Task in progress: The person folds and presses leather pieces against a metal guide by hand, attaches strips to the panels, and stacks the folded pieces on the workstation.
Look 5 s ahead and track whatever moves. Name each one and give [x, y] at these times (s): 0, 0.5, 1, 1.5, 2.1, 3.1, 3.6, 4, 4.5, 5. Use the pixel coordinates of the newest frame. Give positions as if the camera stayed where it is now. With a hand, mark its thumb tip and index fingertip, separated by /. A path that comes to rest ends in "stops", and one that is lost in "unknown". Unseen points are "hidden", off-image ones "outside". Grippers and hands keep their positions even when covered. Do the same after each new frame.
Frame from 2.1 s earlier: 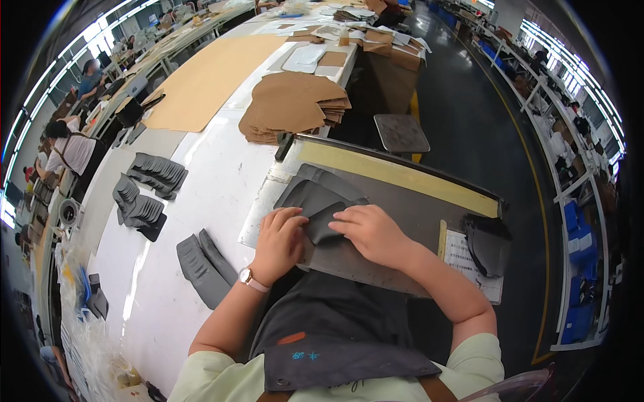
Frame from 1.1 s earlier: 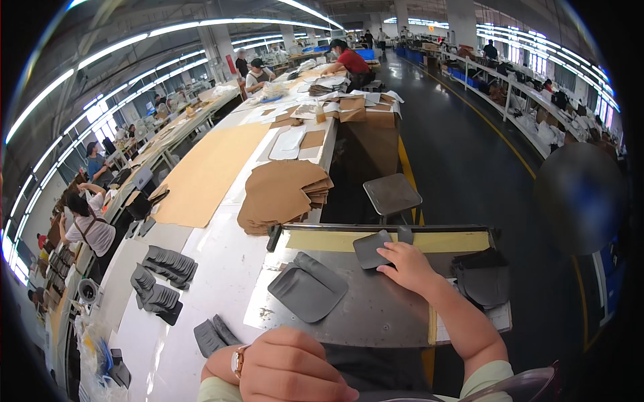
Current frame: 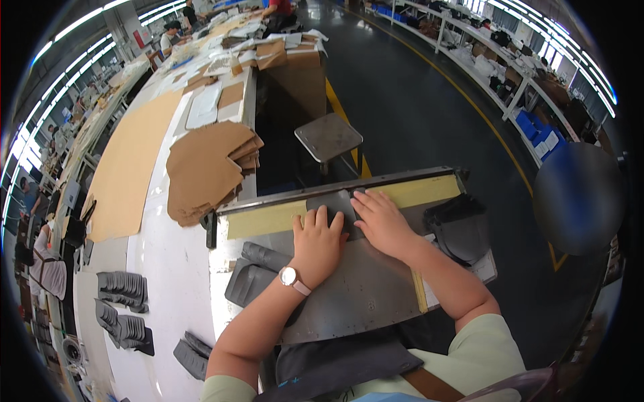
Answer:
right hand: [357, 223]/[354, 202] [345, 219]/[344, 200] [340, 223]/[341, 200] [341, 226]/[343, 201] [346, 225]/[348, 202] [345, 223]/[347, 200] [346, 228]/[348, 205] stops

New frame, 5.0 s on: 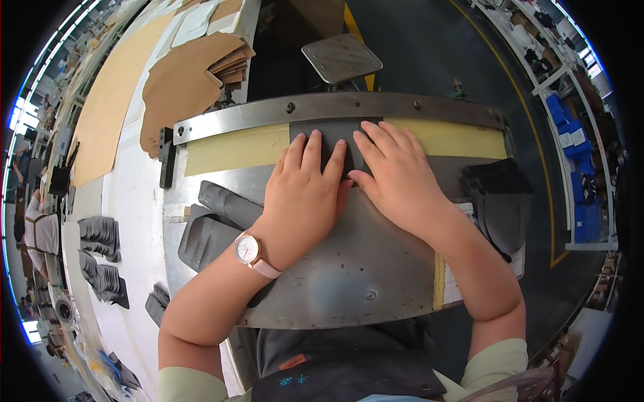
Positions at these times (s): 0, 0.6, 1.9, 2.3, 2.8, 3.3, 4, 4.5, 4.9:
dark grey leather panel with a slit: [333, 147] [333, 148] [349, 173] [334, 229] [336, 231] [338, 231] [339, 223] stops
left hand: [340, 183]/[342, 143] [341, 183]/[341, 143] [354, 211]/[359, 174] [360, 270]/[366, 253] [364, 271]/[379, 243] [366, 270]/[380, 240] [370, 264]/[380, 236] [367, 261]/[380, 231] [366, 259]/[385, 231]
right hand: [353, 175]/[359, 136] [354, 177]/[360, 138] [390, 159]/[407, 150] [399, 207]/[411, 196] [393, 212]/[392, 192] [403, 198]/[400, 185] [405, 189]/[400, 187] [391, 200]/[397, 196] [391, 201]/[402, 200]

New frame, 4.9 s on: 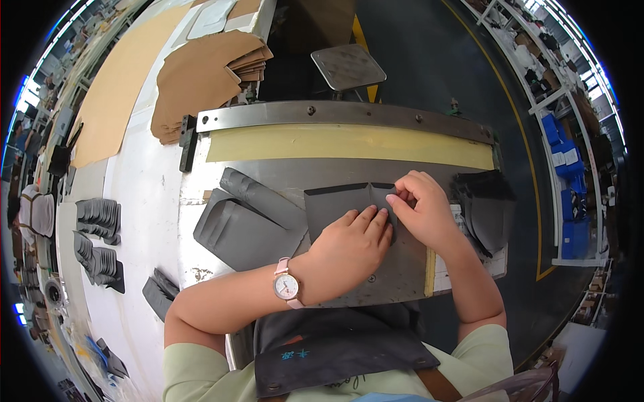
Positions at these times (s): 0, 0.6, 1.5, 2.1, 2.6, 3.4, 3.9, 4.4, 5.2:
dark grey leather panel with a slit: [347, 213] [359, 223] [358, 219] [358, 226] [364, 232] stops
left hand: [367, 248]/[385, 224] [374, 209]/[374, 195] [374, 217]/[384, 207] [369, 212]/[381, 203] [373, 209]/[372, 202] [377, 218]/[378, 205] [377, 222]/[379, 206] [378, 212]/[377, 206] [378, 223]/[373, 216]
right hand: [392, 199]/[401, 198] [387, 213]/[389, 217] [384, 222]/[383, 222] [383, 224]/[385, 223] [385, 220]/[390, 224] [392, 211]/[393, 209] [390, 216]/[391, 215] [386, 223]/[390, 217] [389, 217]/[389, 208]

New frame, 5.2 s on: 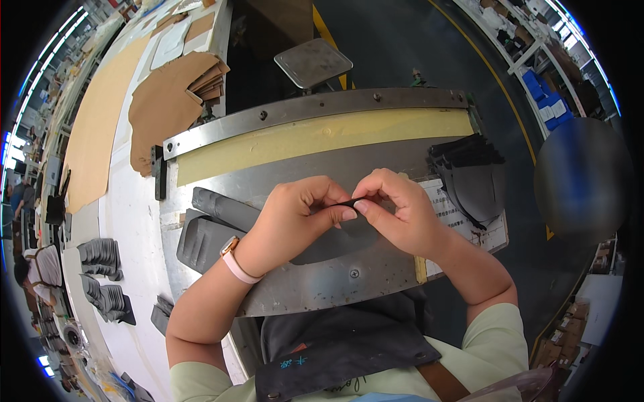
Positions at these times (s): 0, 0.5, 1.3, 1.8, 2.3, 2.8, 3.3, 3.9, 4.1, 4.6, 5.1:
dark grey leather panel with a slit: [333, 231] [328, 230] [325, 221] [320, 219] [320, 231] [318, 236] [320, 237] [320, 237] [320, 240] [324, 245] [323, 246]
left hand: [348, 216]/[343, 209] [347, 205]/[344, 203] [350, 215]/[344, 188] [352, 234]/[353, 223] [348, 244]/[362, 221] [339, 250]/[359, 226] [341, 252]/[364, 225] [346, 254]/[363, 224] [349, 253]/[355, 219] [344, 252]/[355, 221] [343, 252]/[355, 223]
right hand: [358, 207]/[355, 198] [360, 202]/[358, 198] [365, 202]/[358, 195] [374, 210]/[370, 204] [372, 219]/[370, 212] [373, 225]/[370, 219] [373, 225]/[373, 218] [374, 227]/[373, 218] [382, 235]/[369, 217] [387, 245]/[377, 223] [385, 244]/[378, 222]

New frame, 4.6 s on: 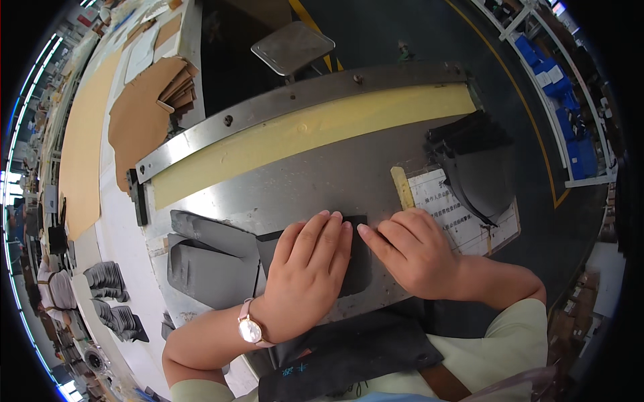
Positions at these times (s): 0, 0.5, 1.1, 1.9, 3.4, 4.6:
dark grey leather panel with a slit: [314, 257] [313, 260] [312, 256] [327, 266] [342, 267] [328, 307]
left hand: [337, 262]/[346, 228] [335, 263]/[345, 230] [336, 258]/[350, 227] [344, 275]/[350, 249] [346, 257]/[361, 242] [348, 319]/[356, 299]
right hand: [383, 251]/[369, 228] [381, 250]/[370, 227] [377, 247]/[373, 228] [380, 248]/[373, 227] [387, 219]/[381, 197] [366, 312]/[361, 279]

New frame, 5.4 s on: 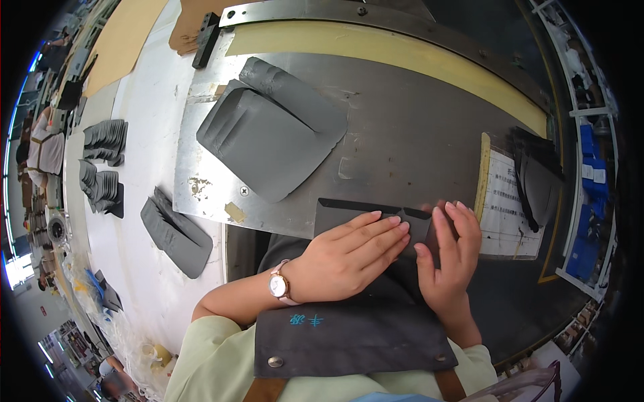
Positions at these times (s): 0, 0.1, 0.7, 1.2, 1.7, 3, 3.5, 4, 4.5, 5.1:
dark grey leather panel with a slit: [370, 231] [369, 231] [373, 226] [373, 255] [387, 262] [418, 188] stops
left hand: [385, 254]/[402, 239] [385, 251]/[403, 238] [310, 262]/[303, 250] [353, 290]/[362, 247] [345, 259]/[345, 232] [322, 251]/[322, 213] [337, 245]/[355, 224] [349, 244]/[359, 216] [346, 250]/[354, 211] [334, 238]/[348, 215]
right hand: [416, 245]/[429, 212] [418, 241]/[440, 210] [422, 217]/[437, 198] [348, 297]/[376, 230] [393, 269]/[386, 240] [391, 254]/[385, 233] [378, 235]/[371, 214] [383, 237]/[370, 215] [423, 230]/[423, 203] [377, 241]/[369, 204]

